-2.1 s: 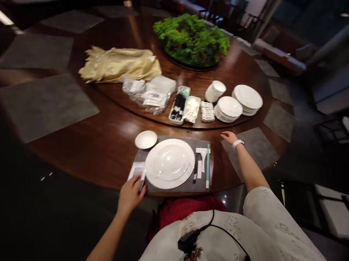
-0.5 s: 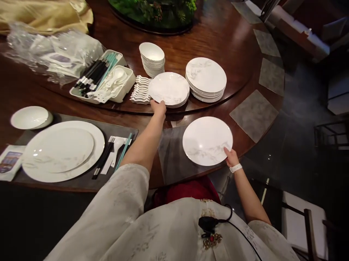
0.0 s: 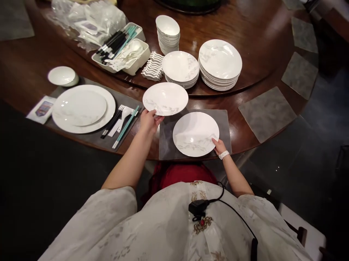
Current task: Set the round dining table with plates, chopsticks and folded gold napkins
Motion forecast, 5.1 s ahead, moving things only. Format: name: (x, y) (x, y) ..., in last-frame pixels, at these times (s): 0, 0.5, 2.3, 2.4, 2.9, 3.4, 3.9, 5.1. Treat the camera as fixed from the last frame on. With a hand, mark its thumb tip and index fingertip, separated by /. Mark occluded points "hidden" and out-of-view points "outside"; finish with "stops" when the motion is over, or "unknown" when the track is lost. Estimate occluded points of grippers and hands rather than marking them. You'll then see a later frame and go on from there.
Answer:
small white plate: (165, 99) (188, 128) (194, 134) stops
small white bowl: (167, 25) (167, 25) (167, 25) (167, 25) (166, 26) (162, 20) (165, 110) (167, 112)
round wooden turntable: (191, 22) (191, 22) (191, 22) (191, 22) (191, 22) (191, 22) (182, 17) (187, 15)
left hand: (158, 110)/(155, 107) (188, 143)/(181, 139) (174, 135)/(172, 135) (171, 131)/(169, 129) (162, 33)/(155, 27) (151, 29)/(149, 26) (161, 116)/(158, 111) (130, 81)/(129, 79)
right hand: (210, 138)/(210, 139) (209, 140)/(209, 140) (211, 142)/(213, 143) (212, 141)/(214, 143) (212, 138)/(213, 141) (206, 128)/(207, 130) (203, 101)/(206, 94) (187, 98)/(189, 98)

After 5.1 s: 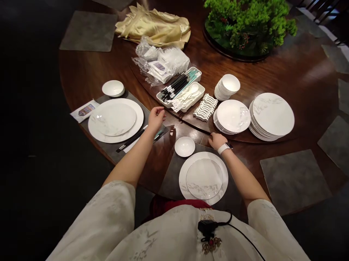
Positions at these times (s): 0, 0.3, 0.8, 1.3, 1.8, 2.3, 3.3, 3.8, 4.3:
white chopstick rest: hidden hidden (215, 122) (232, 157) (233, 168) (232, 168) (235, 170) stops
white ceramic spoon: hidden hidden hidden hidden hidden (221, 120) (234, 180) (235, 179) (237, 182)
left hand: (165, 112)/(164, 109) (173, 120)/(173, 117) (155, 147)/(155, 144) (186, 137)/(186, 134) (218, 113)/(217, 112) (220, 119)/(218, 120) (231, 190)/(230, 188) (231, 190)/(232, 189) (225, 161)/(223, 157)
right hand: (210, 139)/(212, 138) (206, 124)/(208, 121) (211, 125)/(211, 125) (233, 153)/(237, 152) (237, 171)/(241, 173) (240, 171)/(238, 171) (241, 172)/(243, 172) stops

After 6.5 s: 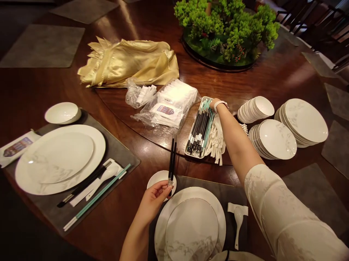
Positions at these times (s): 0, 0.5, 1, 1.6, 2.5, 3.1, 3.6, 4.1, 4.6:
pair of black chopsticks: (172, 161) (170, 161) (171, 165) (175, 168) (178, 174) (212, 208) (226, 220) (223, 224) (222, 225)
pair of teal chopsticks: hidden hidden hidden (207, 111) (208, 121) (275, 163) (247, 231) (239, 221) (239, 221)
left hand: (173, 186)/(172, 184) (173, 187)/(172, 184) (174, 192)/(173, 188) (177, 195)/(177, 189) (181, 202)/(179, 195) (215, 253)/(209, 234) (231, 248)/(225, 242) (224, 251)/(218, 241) (221, 253)/(217, 240)

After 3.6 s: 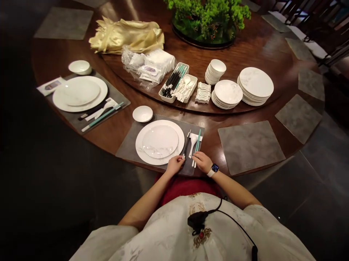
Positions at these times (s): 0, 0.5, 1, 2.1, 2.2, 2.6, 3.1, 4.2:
printed wet wipe packet: (149, 70) (149, 70) (149, 70) (149, 70) (149, 70) (149, 70) (142, 90) (121, 142)
round wooden turntable: (201, 52) (201, 52) (201, 52) (201, 52) (201, 52) (186, 40) (181, 37) (197, 47)
left hand: (186, 159)/(184, 159) (181, 161)/(179, 158) (179, 163)/(179, 158) (162, 151)/(162, 147) (157, 145)/(157, 141) (135, 88)/(137, 86) unknown
right hand: (196, 160)/(190, 159) (193, 167)/(190, 166) (191, 176)/(188, 167) (193, 136)/(194, 131) (193, 124)/(195, 119) (196, 117)/(197, 109) (202, 118)/(205, 109) (215, 119)/(222, 111)

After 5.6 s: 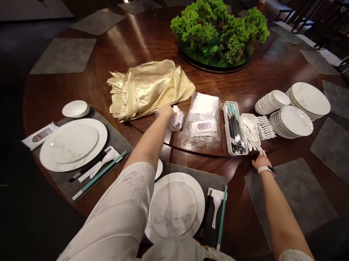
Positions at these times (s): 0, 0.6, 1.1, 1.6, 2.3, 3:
slim white toothpick packet: (176, 109) (170, 110) (215, 159) outside (217, 253) (210, 220)
round wooden turntable: (212, 75) (206, 88) stops
left hand: (178, 114)/(172, 111) (174, 114)/(169, 111) (212, 154)/(208, 147) outside (204, 253)/(205, 222) outside/(160, 248)
right hand: (253, 159)/(260, 149) (253, 166)/(254, 162) (242, 201)/(237, 197) outside (216, 259)/(221, 252) (211, 223)/(212, 228)

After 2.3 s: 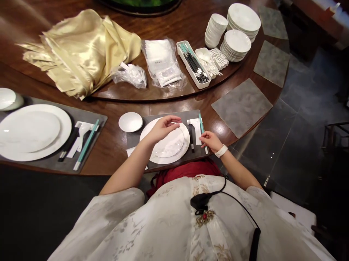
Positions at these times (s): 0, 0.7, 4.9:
gold satin napkin: (82, 51) (82, 51) (45, 29)
left hand: (182, 125)/(181, 120) (161, 154)/(160, 150) unknown

